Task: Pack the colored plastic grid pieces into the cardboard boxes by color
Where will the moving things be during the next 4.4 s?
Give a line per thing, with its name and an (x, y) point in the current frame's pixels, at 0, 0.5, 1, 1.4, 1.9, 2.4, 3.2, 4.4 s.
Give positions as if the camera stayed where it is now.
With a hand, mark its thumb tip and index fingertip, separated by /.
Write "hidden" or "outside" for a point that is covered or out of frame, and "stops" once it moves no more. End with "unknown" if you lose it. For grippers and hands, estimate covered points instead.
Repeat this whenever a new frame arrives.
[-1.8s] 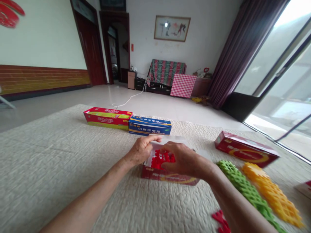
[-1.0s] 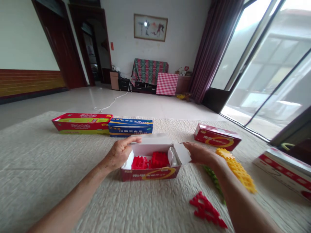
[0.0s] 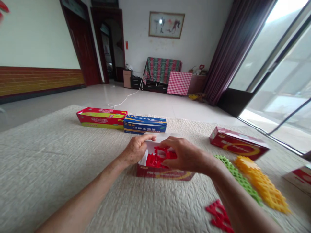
red plastic grid piece: (165, 153) (171, 160) hidden hidden hidden hidden hidden hidden
red triangular grid piece: (217, 211) (217, 211) (217, 211) (220, 216) (216, 211) (182, 158) (173, 160) hidden
right hand: (167, 159)/(161, 151) (173, 152)/(169, 149) (232, 214)/(216, 195) outside/(212, 212) (228, 220)/(211, 212) (185, 160)/(176, 153) (221, 201)/(211, 188) (174, 150)/(168, 150)

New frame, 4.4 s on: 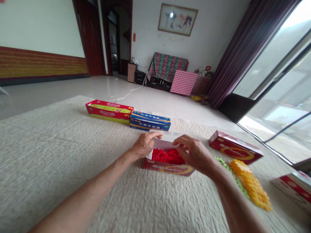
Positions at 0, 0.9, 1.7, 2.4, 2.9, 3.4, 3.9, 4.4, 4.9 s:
red cardboard box with gold swirl: (168, 161) (167, 159) (171, 174) (177, 170) (179, 171) (180, 170) (175, 166) (175, 165) (178, 166)
left hand: (151, 142)/(164, 136) (141, 139)/(144, 133) (154, 154)/(149, 142) (162, 152)/(160, 146) (164, 151)/(162, 147) (159, 149)/(163, 144) (161, 150)/(160, 141) (158, 152)/(158, 143) (156, 151)/(158, 143)
right hand: (178, 148)/(172, 147) (205, 146)/(201, 142) (211, 168)/(203, 156) (217, 162)/(203, 154) (206, 174)/(201, 163) (206, 175)/(201, 163) (201, 166)/(196, 155) (207, 166)/(200, 153) (211, 170)/(202, 156)

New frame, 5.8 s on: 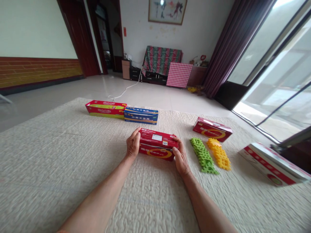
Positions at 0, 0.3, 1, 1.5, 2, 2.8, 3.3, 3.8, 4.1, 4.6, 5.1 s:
red cardboard box with gold swirl: (157, 145) (157, 145) (157, 145) (156, 145) (157, 145) (157, 145) (166, 139) (173, 131) (175, 131) (173, 124) (172, 119)
left hand: (138, 133)/(141, 128) (138, 132)/(141, 128) (138, 133)/(141, 128) (137, 133)/(141, 128) (140, 135)/(143, 128) (141, 132)/(142, 131) (154, 141)/(152, 134) (159, 134)/(155, 134) (161, 134)/(159, 137) (164, 133)/(165, 131) (164, 126)/(164, 125)
right hand: (174, 147)/(173, 138) (175, 147)/(173, 139) (174, 145)/(173, 140) (174, 145)/(172, 140) (174, 145)/(174, 139) (176, 142)/(179, 135) (185, 139)/(188, 136) (178, 139)/(188, 131) (180, 142)/(180, 137) (170, 136)/(173, 131) (169, 129)/(171, 125)

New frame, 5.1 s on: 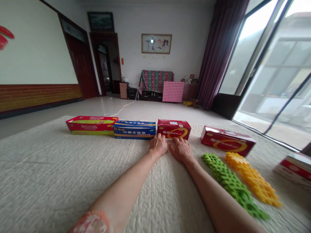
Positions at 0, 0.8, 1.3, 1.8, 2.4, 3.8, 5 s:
red cardboard box with gold swirl: (228, 141) (228, 141) (225, 139) (212, 131) (164, 167) (165, 166) (172, 177)
left hand: (165, 141)/(164, 140) (165, 153)/(168, 155) (193, 139)/(196, 137) (196, 127)/(195, 122) (140, 161)/(141, 149) (141, 161)/(138, 141) (144, 159)/(148, 145)
right hand: (171, 145)/(173, 139) (178, 159)/(173, 159) (229, 139)/(228, 128) unknown

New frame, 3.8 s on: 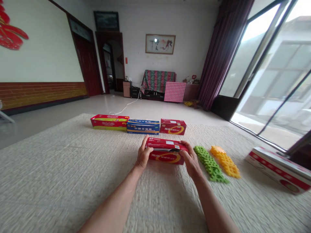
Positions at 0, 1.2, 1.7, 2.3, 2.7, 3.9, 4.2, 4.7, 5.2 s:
red cardboard box with gold swirl: (166, 151) (171, 158) (169, 158) (168, 154) (168, 152) (175, 154) (172, 153) (170, 153) (173, 153)
left hand: (151, 147)/(148, 135) (153, 145)/(155, 137) (149, 144)/(145, 135) (148, 144)/(144, 135) (148, 142)/(148, 138) (156, 147)/(155, 141) (153, 147)/(152, 141) (152, 149)/(150, 142) (157, 150)/(155, 142)
right hand: (181, 150)/(181, 141) (191, 144)/(191, 145) (180, 152)/(185, 150) (190, 145)/(192, 141) (190, 148)/(187, 145) (198, 151)/(196, 145) (195, 154)/(193, 147) (188, 153)/(190, 146) (193, 154)/(194, 147)

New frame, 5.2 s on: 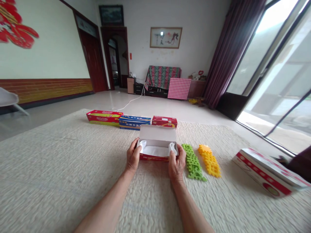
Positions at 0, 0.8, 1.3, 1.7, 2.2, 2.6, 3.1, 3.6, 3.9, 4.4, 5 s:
red cardboard box with gold swirl: (157, 149) (158, 151) (159, 150) (159, 150) (159, 150) (159, 150) (158, 153) (161, 152) (161, 154) (160, 155) (159, 156)
green square grid piece: hidden (198, 171) (198, 171) (197, 167) (196, 169) (194, 167) (193, 166) (193, 157) (195, 157) (164, 143) (153, 149)
left hand: (139, 145)/(139, 138) (140, 143)/(141, 138) (150, 147)/(150, 140) (191, 178)/(187, 177) (191, 184)/(187, 182) (169, 144)/(169, 147) (143, 140)/(146, 133) (145, 139)/(150, 131) (144, 142)/(150, 136) (146, 141)/(155, 138) (144, 142)/(156, 137)
right hand: (173, 151)/(177, 144) (190, 159)/(189, 150) (202, 171)/(199, 167) (203, 173)/(198, 170) (204, 173)/(199, 175) (198, 166)/(194, 161) (196, 166)/(194, 163) (198, 157)/(197, 155) (201, 156)/(201, 155) (167, 141)/(164, 140) (156, 146)/(155, 148)

